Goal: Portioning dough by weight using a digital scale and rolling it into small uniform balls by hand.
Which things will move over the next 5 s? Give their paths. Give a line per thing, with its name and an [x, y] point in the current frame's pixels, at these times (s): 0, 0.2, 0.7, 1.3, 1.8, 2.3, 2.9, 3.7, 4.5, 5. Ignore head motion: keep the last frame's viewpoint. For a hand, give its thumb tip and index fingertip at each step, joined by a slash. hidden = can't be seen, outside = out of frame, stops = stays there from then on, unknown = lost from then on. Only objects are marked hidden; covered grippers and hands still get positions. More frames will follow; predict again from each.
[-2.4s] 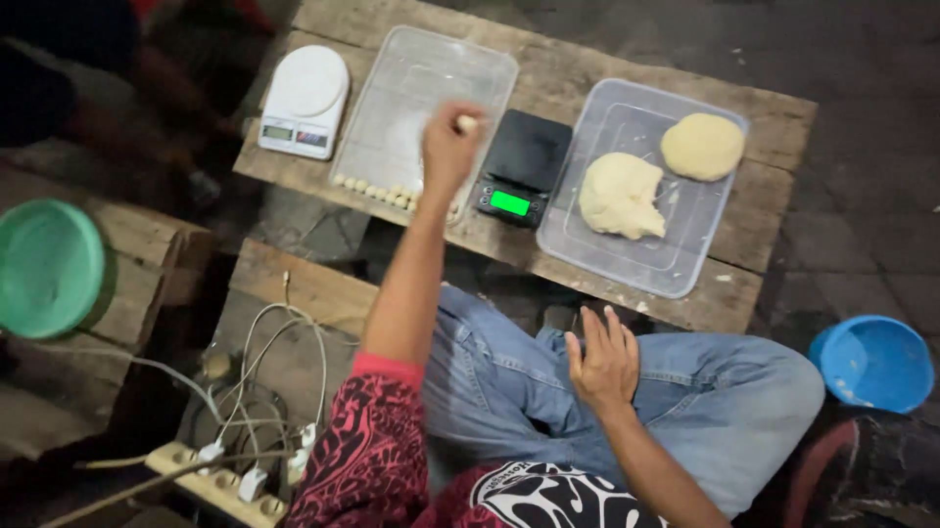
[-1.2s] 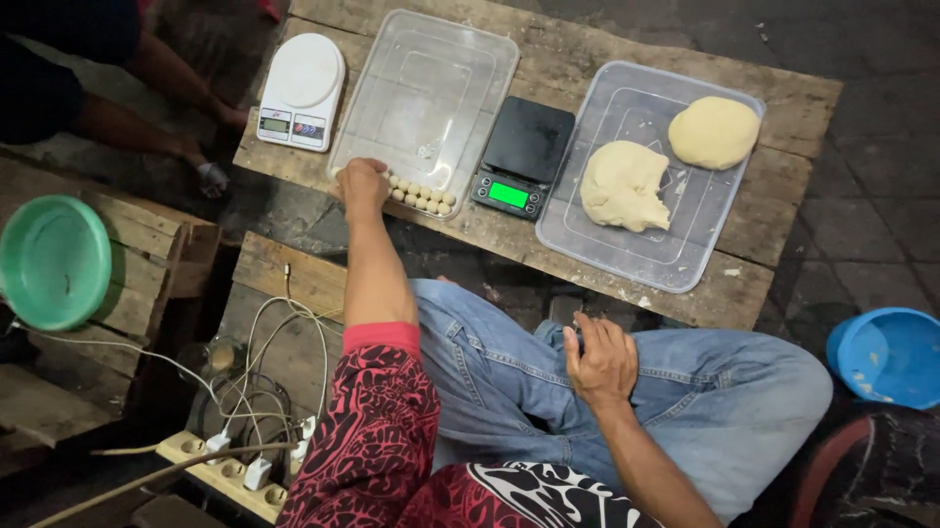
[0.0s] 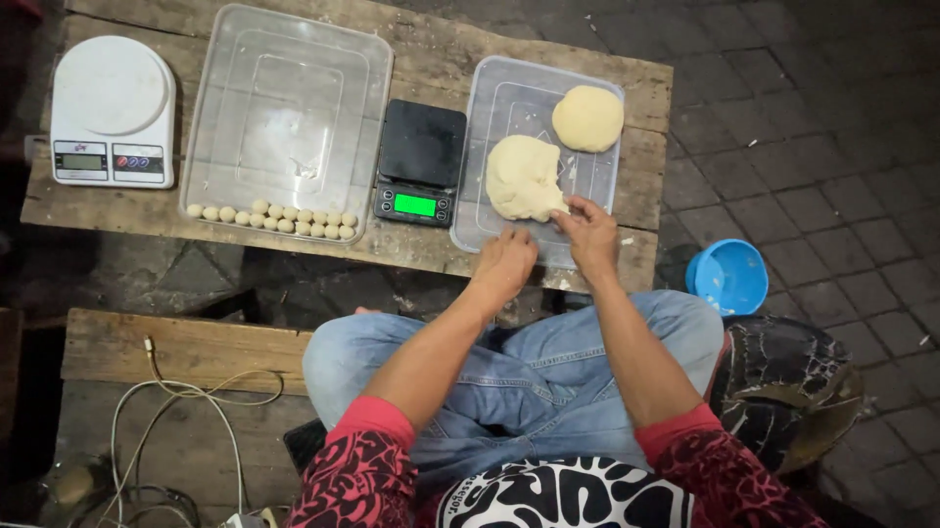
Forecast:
small dough piece: hidden hidden hidden [592, 245] [547, 223] [517, 199] [438, 152] [427, 159] stops
left hand: [522, 253]/[527, 251] [519, 254]/[527, 252] [522, 251]/[526, 252] [521, 255]/[523, 252] [563, 236]/[554, 217] [526, 201]/[518, 194] [436, 170]/[435, 159] [508, 234]/[505, 237] [525, 276]/[527, 280] [502, 251]/[498, 252]
right hand: [553, 216]/[567, 200] [554, 221]/[567, 212] [563, 241]/[573, 234] [604, 250]/[609, 239] [611, 234]/[580, 219] [589, 246]/[580, 231] [600, 277]/[594, 272] [601, 205]/[607, 193] [583, 177]/[597, 139] [583, 170]/[592, 159]

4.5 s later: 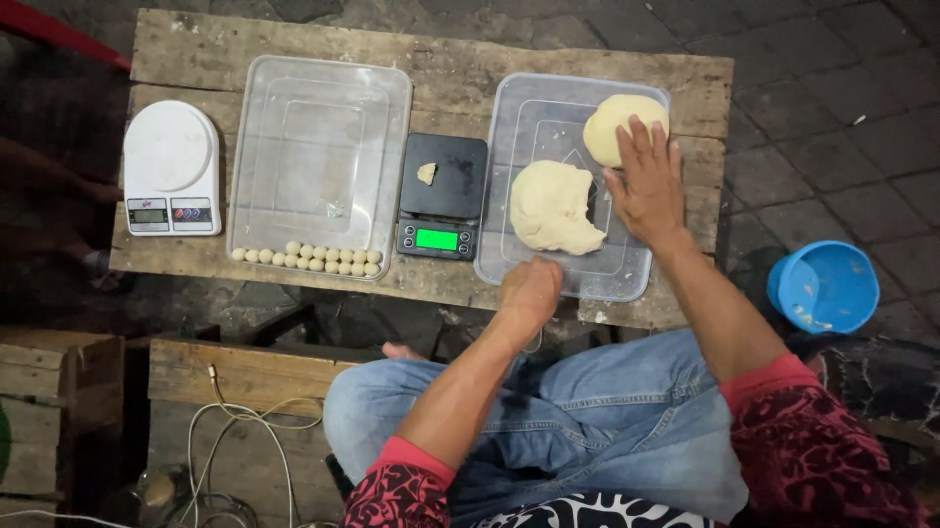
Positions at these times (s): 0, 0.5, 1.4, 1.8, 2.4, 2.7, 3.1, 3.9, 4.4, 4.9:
small dough piece: [426, 173] [426, 173] [458, 164] [537, 224] [540, 198] [538, 198] [527, 192] hidden hidden hidden
left hand: [544, 281]/[548, 284] [516, 258]/[514, 257] [463, 166]/[457, 165] [538, 225]/[532, 218] [537, 206]/[531, 197] [550, 208]/[532, 192] [527, 196]/[519, 188] [544, 186]/[557, 175] [549, 219]/[585, 195] [593, 230]/[611, 221]
right hand: [604, 171]/[620, 127] [604, 164]/[614, 150] [592, 238]/[593, 225] [591, 228]/[599, 214] [560, 201]/[552, 189] [563, 204]/[546, 185] [569, 198]/[569, 174] [541, 215]/[549, 200] [540, 300]/[533, 216] [580, 251]/[581, 180]

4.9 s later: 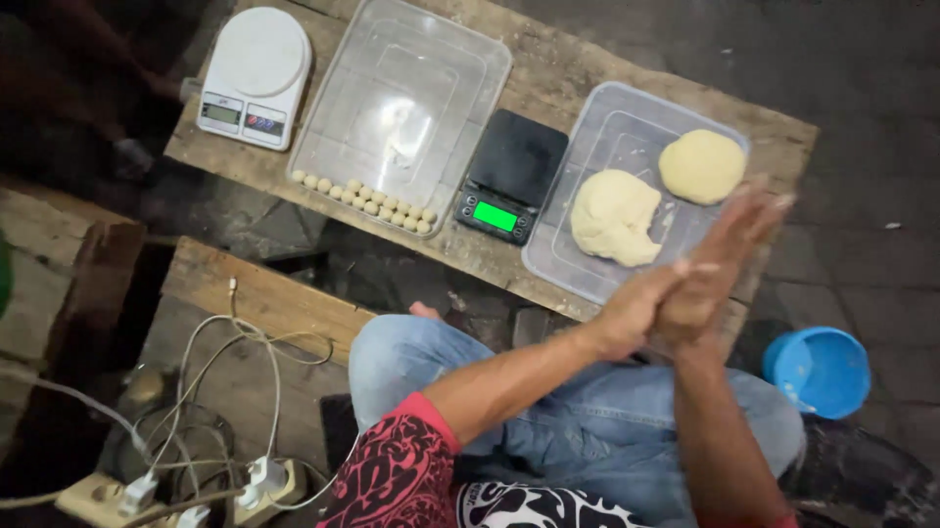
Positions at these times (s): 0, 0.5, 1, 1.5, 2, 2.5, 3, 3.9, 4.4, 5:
small dough piece: hidden hidden hidden hidden hidden hidden hidden [360, 146] [338, 162] [338, 162]
left hand: [679, 264]/[690, 262] [637, 264]/[684, 249] [634, 343]/[665, 301] [680, 341]/[708, 349] [679, 332]/[700, 310] [688, 352]/[713, 326] [681, 315]/[693, 320] [361, 156]/[370, 135] [338, 172]/[347, 153] [330, 171]/[354, 158]
right hand: [685, 278]/[709, 210] [587, 332]/[636, 267] [640, 347]/[702, 274] [696, 361]/[764, 306] [656, 349]/[718, 302] [657, 368]/[710, 301] [703, 324]/[760, 278] [542, 351]/[561, 321] stops

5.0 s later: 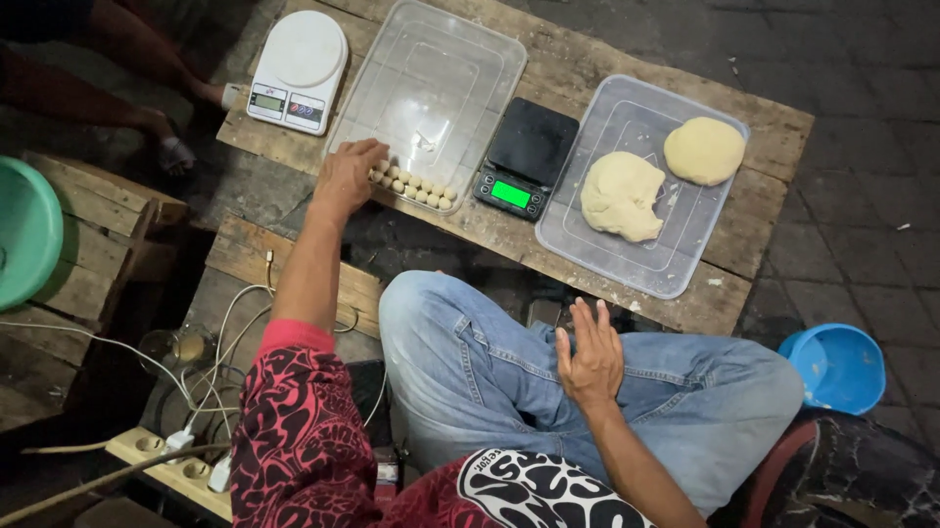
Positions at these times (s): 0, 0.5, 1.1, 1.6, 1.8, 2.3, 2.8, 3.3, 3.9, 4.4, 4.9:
small dough piece: hidden hidden hidden hidden hidden hidden hidden [668, 274] [638, 250] [555, 169] [532, 153]
left hand: [365, 167]/[386, 158] [525, 223]/[531, 216] [588, 267]/[598, 263] [587, 262]/[595, 261] [588, 262]/[596, 261] [590, 261]/[593, 262] [587, 260]/[594, 262] [604, 272]/[608, 257] [635, 258]/[635, 249] [554, 169]/[547, 170] [522, 170]/[528, 156]
right hand: [558, 328]/[571, 305] [592, 306]/[610, 291] [630, 246]/[648, 230] [638, 242]/[651, 237] [634, 261]/[647, 255] [634, 283]/[644, 275] [644, 293]/[656, 287] [692, 287]/[685, 273] [633, 291]/[656, 263] [594, 342]/[616, 312] [597, 343]/[602, 319]

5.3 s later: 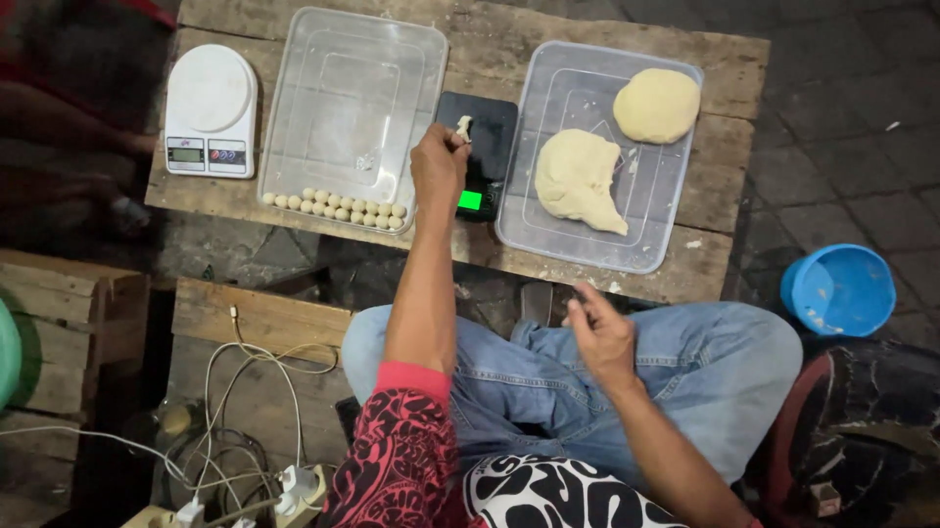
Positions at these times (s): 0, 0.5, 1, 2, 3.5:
small dough piece: [464, 128] [453, 120] [445, 125] [561, 170] [574, 170]
left hand: [466, 150]/[461, 145] [419, 124]/[416, 109] [447, 135]/[426, 122] [563, 171]/[569, 155] [574, 172]/[574, 161]
right hand: [574, 306]/[575, 284] [622, 143]/[619, 126] [601, 152]/[598, 138] [572, 172]/[571, 161] [580, 180]/[583, 165]

